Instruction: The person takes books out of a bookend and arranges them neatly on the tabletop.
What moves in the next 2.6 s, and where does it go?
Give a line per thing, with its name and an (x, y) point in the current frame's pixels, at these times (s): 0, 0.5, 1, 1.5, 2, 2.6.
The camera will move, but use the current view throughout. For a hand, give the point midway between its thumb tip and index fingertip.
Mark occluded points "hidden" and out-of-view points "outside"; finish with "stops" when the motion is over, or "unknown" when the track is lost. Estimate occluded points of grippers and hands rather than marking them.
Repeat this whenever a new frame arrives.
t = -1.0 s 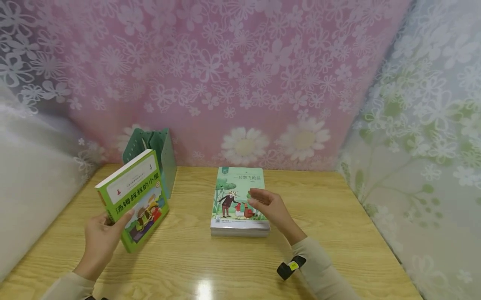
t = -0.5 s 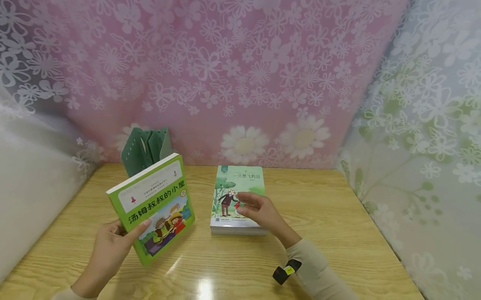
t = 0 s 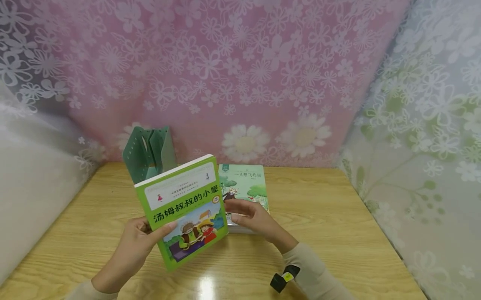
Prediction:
lime green illustrated paperback book: (185, 212) (210, 213) (217, 213) (227, 194) (241, 184) (240, 193)
left hand: (182, 215) (205, 212) (211, 209) (202, 209) (191, 211) (191, 213)
right hand: (234, 209) (242, 216) (247, 216) (254, 201) (263, 193) (262, 198)

